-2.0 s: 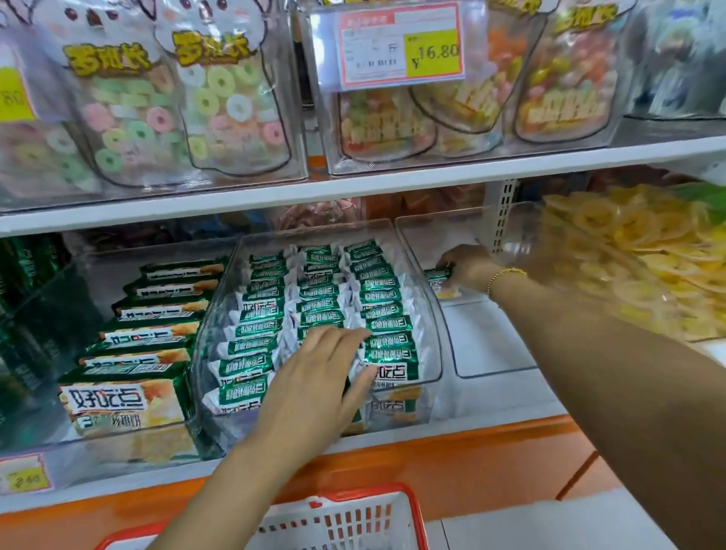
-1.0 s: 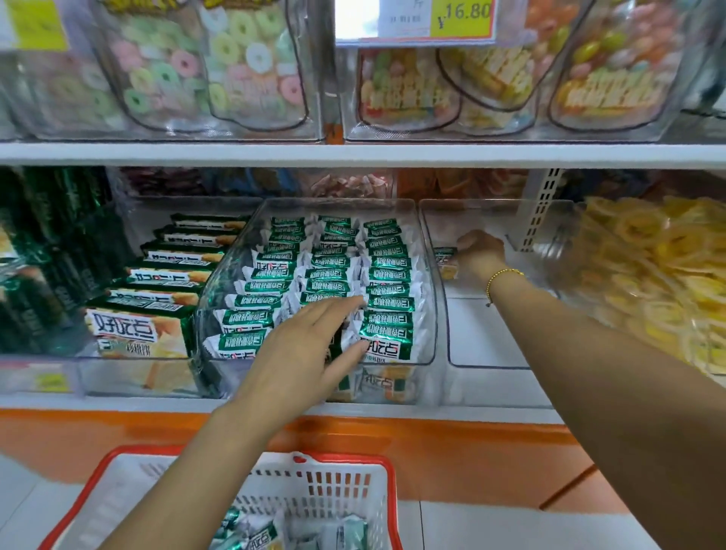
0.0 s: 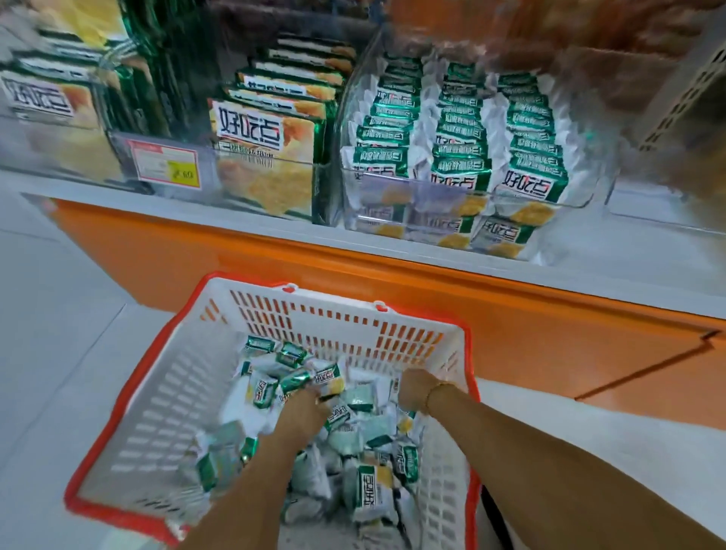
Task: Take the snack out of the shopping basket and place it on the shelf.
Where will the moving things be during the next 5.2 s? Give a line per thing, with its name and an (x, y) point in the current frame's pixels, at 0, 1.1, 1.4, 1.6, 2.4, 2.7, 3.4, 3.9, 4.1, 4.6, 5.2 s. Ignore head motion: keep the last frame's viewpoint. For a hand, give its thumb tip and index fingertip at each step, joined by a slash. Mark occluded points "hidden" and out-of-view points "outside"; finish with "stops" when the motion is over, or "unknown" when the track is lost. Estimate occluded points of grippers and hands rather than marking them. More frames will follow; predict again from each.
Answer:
green and white snack packet: (394, 391) (423, 358) (493, 325) (611, 271) (583, 145) (568, 154) (634, 138) stops
green and white snack packet: (327, 380) (377, 375) (456, 333) (562, 281) hidden hidden hidden hidden hidden hidden hidden
green and white snack packet: hidden hidden hidden hidden hidden hidden hidden (372, 428) (367, 419) (367, 423) (365, 393)
green and white snack packet: hidden hidden hidden hidden hidden hidden hidden (294, 408) (294, 408) (301, 406) (330, 368)
left hand: (327, 400)/(319, 405) (379, 380)/(360, 376) (462, 342)/(476, 322) (607, 288)/(579, 268) (553, 163)/(529, 151) (552, 164)/(528, 153) (496, 224)/(472, 257) (277, 445)/(260, 418) (279, 427)/(267, 406) (304, 406)/(283, 416) (340, 367)/(337, 364)
right hand: (407, 392)/(409, 399) (423, 355)/(420, 350) (506, 322)/(498, 310) (659, 260)/(591, 229) (576, 156)/(582, 123) (568, 160)/(559, 120) (661, 131)/(686, 176) (373, 405)/(381, 384) (374, 422)/(369, 393) (364, 439)/(367, 406) (360, 394)/(353, 365)

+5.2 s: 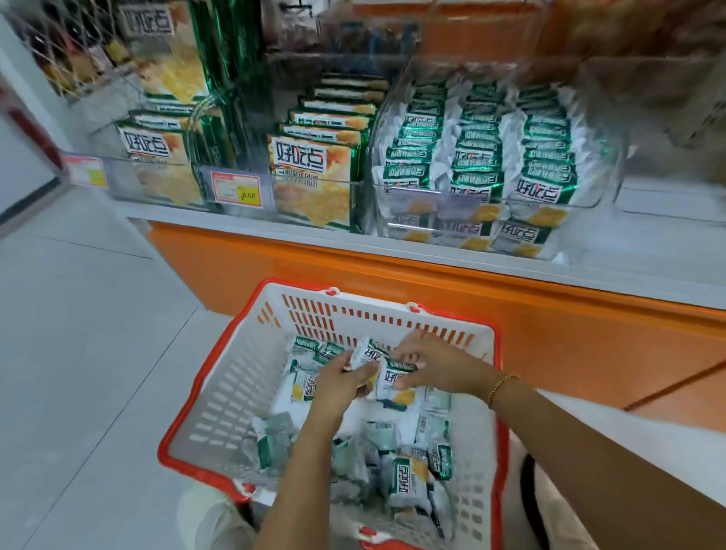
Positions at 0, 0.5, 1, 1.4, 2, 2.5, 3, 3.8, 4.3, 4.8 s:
green and white snack packet: (396, 383) (481, 271) outside (617, 185) (601, 184) (622, 175) stops
green and white snack packet: (365, 362) (459, 281) hidden hidden hidden hidden hidden hidden hidden hidden
green and white snack packet: (366, 379) (366, 379) (366, 379) (366, 379) (366, 379) (366, 379) (366, 379) (376, 373) (412, 327) (552, 239)
green and white snack packet: hidden hidden hidden hidden hidden hidden (307, 384) (313, 378) (380, 349) (533, 247)
left hand: (373, 361)/(372, 359) (479, 287)/(474, 256) (609, 135)/(574, 118) (560, 174)/(531, 167) (563, 172)/(547, 151) (356, 329)/(350, 345) (315, 392)/(305, 389) (328, 380)/(311, 390) (363, 336)/(366, 350) (568, 170)/(490, 200)
right hand: (391, 384)/(386, 360) (474, 250)/(481, 237) outside/(675, 125) (618, 200)/(613, 157) (607, 174)/(635, 148) (439, 315)/(452, 317) (375, 378)/(382, 375) (369, 374)/(380, 368) (417, 337)/(428, 317) (569, 253)/(540, 202)

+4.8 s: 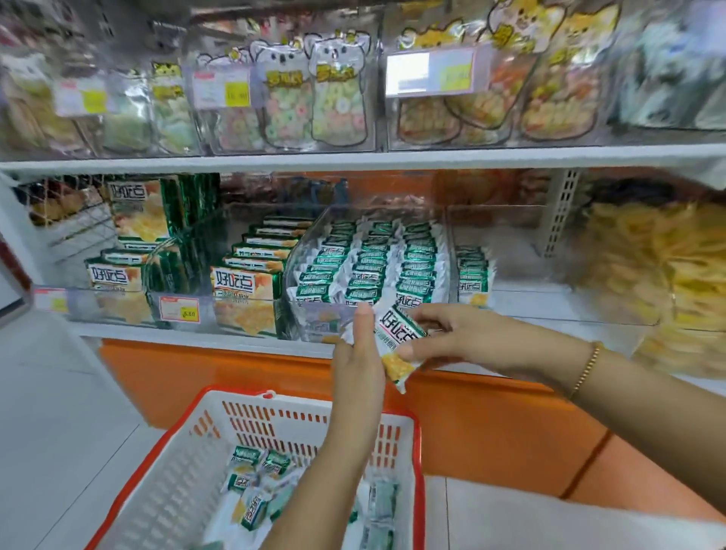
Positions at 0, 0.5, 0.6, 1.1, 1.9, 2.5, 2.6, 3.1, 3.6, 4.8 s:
green and white snack packet: (395, 339) (499, 271) (483, 286) (476, 299) (477, 307) (477, 307) (477, 307) (477, 307) (477, 307) hidden
green and white snack packet: (337, 508) (337, 508) (337, 508) (337, 508) (337, 508) (330, 507) (334, 513) (299, 490) (347, 398) (478, 273)
green and white snack packet: hidden hidden hidden hidden (244, 508) (253, 498) (255, 503) (242, 463) (291, 423) (468, 276)
left hand: (366, 298)/(364, 310) (439, 303)/(412, 279) (435, 305)/(411, 283) (431, 304)/(412, 275) (250, 477)/(240, 461) (253, 515)/(244, 488) (255, 520)/(245, 504) (250, 472)/(243, 490) (289, 427)/(276, 420) (476, 263)/(461, 265)
right hand: (393, 350)/(390, 312) (496, 286)/(506, 265) (483, 300)/(490, 276) (478, 315)/(473, 277) (339, 438)/(334, 419) (351, 516)/(329, 484) (354, 519)/(333, 491) (298, 487)/(295, 484) (333, 393)/(326, 402) (474, 298)/(463, 266)

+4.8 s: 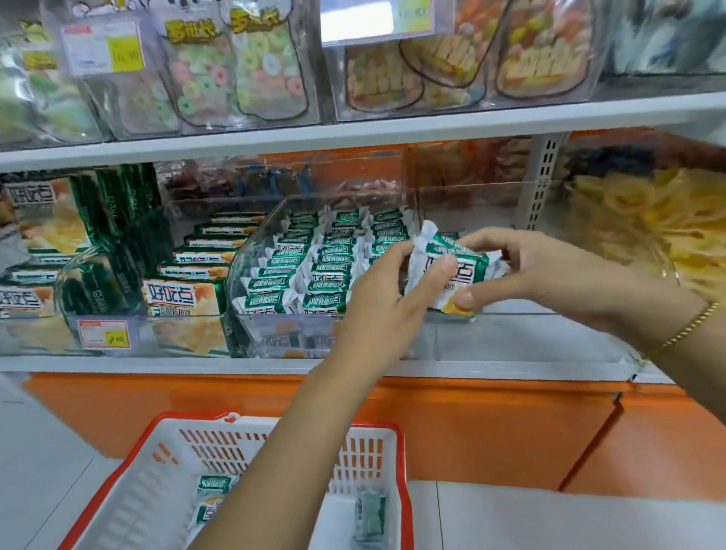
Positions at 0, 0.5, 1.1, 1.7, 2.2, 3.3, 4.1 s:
green and white snack packet: (456, 270) (464, 310) (465, 338) stops
green and white snack packet: (445, 276) (462, 317) hidden hidden hidden hidden hidden
green and white snack packet: (260, 528) (260, 528) (260, 528) (260, 528) (255, 531) (265, 460) (494, 244)
green and white snack packet: (214, 512) (214, 512) (214, 512) (214, 512) (219, 514) (224, 497) (378, 326)
left hand: (453, 257)/(436, 259) (405, 295)/(400, 285) (353, 328)/(359, 346) (212, 506)/(205, 486) (227, 511)/(207, 500) (218, 496)/(210, 488) (393, 326)/(377, 282)
right hand: (453, 303)/(438, 261) (465, 335)/(455, 291) (393, 294)/(435, 296) (270, 505)/(279, 471) (262, 539)/(242, 502) (242, 489)/(252, 473) (483, 248)/(482, 252)

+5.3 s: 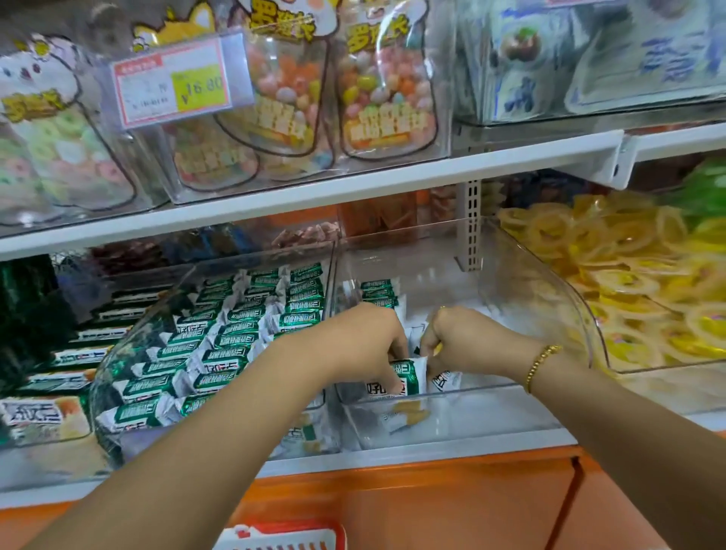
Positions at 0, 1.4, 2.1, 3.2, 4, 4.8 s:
green and white snack packet: (437, 357) (439, 325) (417, 291) (434, 288) (419, 294) (421, 292)
green and white snack packet: (397, 383) hidden hidden (389, 421) stops
left hand: (405, 385)/(407, 355) (446, 416)/(400, 407) (433, 389)/(397, 411) (445, 341)/(410, 311) (420, 335)/(411, 323) outside
right hand: (425, 361)/(420, 359) (446, 324)/(431, 289) (420, 290)/(433, 288) (436, 290)/(445, 290) (426, 300)/(446, 278) outside

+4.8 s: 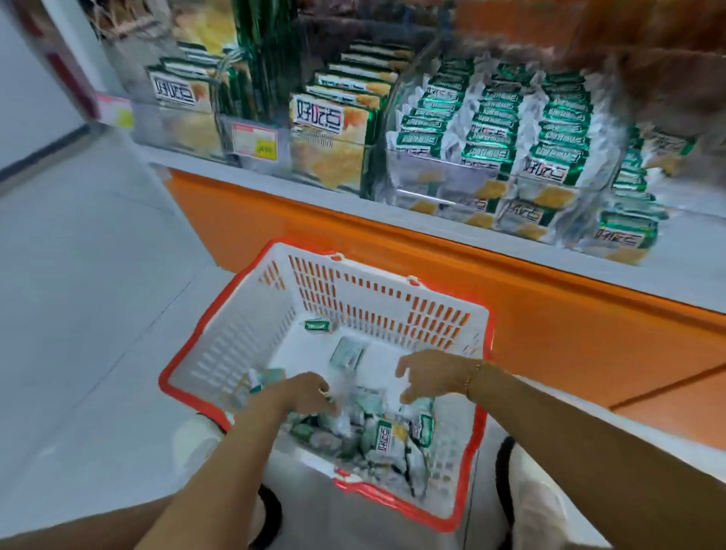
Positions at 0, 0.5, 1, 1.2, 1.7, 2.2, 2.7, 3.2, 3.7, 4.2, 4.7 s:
green and white snack packet: (387, 440) (384, 439) (384, 381) (397, 331) (478, 264) (440, 245) (541, 181) outside (681, 158) (677, 156) outside
green and white snack packet: (337, 416) (342, 421) (337, 394) (359, 340) (430, 268) (375, 261) (514, 194) hidden hidden hidden hidden
left hand: (339, 406)/(326, 384) (338, 435)/(336, 402) (328, 392)/(330, 383) (344, 343)/(348, 340) (409, 274)/(398, 276) (407, 293)/(389, 254) (548, 164)/(504, 160) (691, 107)/(677, 72) (713, 220)/(648, 223) outside/(700, 211) (427, 320)/(423, 335)
right hand: (399, 396)/(397, 369) (388, 445)/(394, 426) (381, 379)/(387, 380) (397, 332)/(392, 329) (483, 266)/(432, 255) (435, 251)/(426, 239) (534, 208)/(507, 148) outside (690, 167)/(681, 131) (694, 160)/(693, 113) (490, 294)/(490, 294)

